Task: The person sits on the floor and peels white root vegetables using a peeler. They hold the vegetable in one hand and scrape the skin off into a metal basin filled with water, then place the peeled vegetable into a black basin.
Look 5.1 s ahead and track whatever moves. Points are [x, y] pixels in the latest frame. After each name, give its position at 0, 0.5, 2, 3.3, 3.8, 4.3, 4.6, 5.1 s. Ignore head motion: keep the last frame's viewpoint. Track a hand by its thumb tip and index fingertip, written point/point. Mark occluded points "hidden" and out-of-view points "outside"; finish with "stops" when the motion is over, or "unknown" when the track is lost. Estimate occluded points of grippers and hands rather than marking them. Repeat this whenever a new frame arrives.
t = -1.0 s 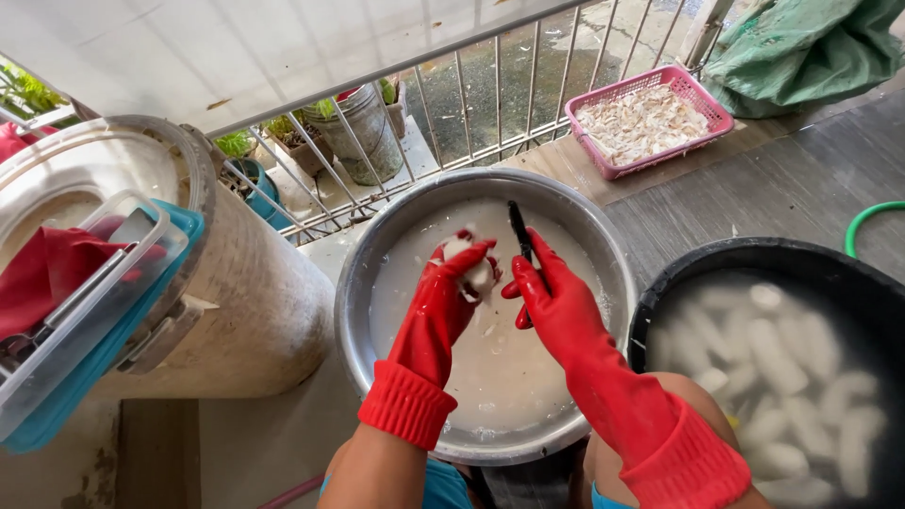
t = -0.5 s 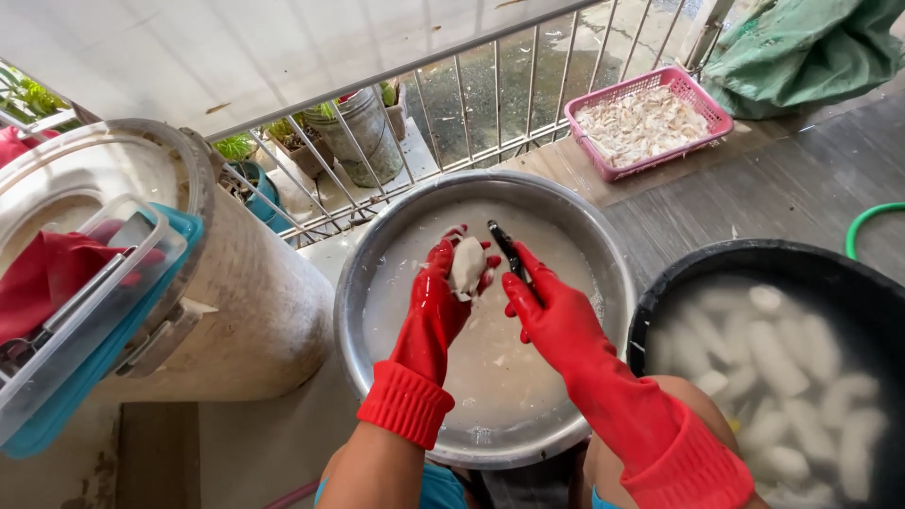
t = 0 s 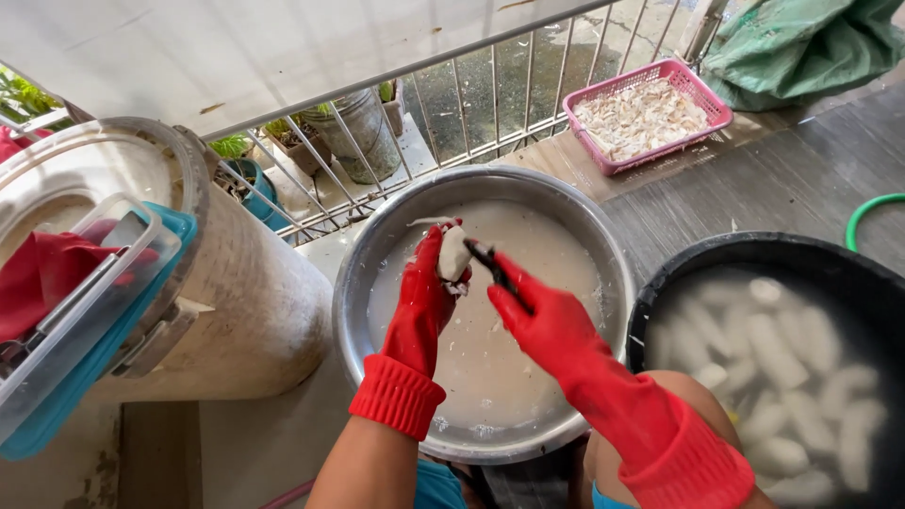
white root vegetable: [454, 254] [459, 253] [453, 236] [470, 251] [485, 257] [488, 244] [485, 255] [490, 257]
black vegetable peeler: [495, 271] [492, 275] [489, 288] [524, 250] [514, 263] [510, 255] [505, 268] [512, 268]
left hand: [438, 231]/[453, 226] [444, 221]/[463, 222] [457, 223]/[459, 213] [497, 254]/[481, 222] [498, 279]/[489, 247] [477, 262]/[482, 238] [468, 284]/[475, 272] [482, 273]/[483, 265]
right hand: [488, 293]/[494, 263] [484, 298]/[492, 258] [481, 314]/[487, 269] [520, 278]/[530, 244] [512, 283]/[519, 245] [501, 283]/[514, 248] [498, 292]/[511, 257] [512, 294]/[517, 258]

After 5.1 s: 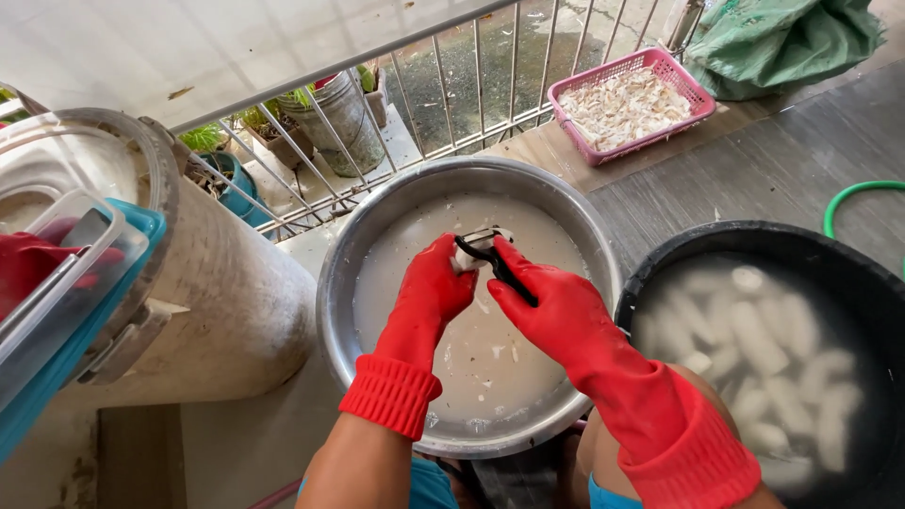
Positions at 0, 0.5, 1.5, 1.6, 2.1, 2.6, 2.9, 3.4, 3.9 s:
white root vegetable: [474, 250] [471, 240] [476, 247] [465, 243] [466, 246] [461, 237] [459, 238] [467, 246] [465, 245]
black vegetable peeler: [496, 262] [484, 268] [489, 270] [485, 285] [495, 254] [485, 284] [490, 279] [502, 260] [503, 258]
left hand: [466, 267]/[467, 259] [463, 264]/[460, 254] [468, 277]/[459, 267] [464, 264]/[449, 254] [470, 272]/[457, 260] [464, 262]/[448, 243] [461, 256]/[449, 241] [467, 258]/[454, 246] [467, 266]/[467, 266]
right hand: [497, 289]/[501, 250] [482, 289]/[492, 259] [479, 289]/[492, 255] [477, 300]/[488, 266] [486, 279]/[501, 244] [478, 294]/[487, 256] [485, 291]/[492, 250] [494, 281]/[505, 242] [506, 282]/[510, 229]

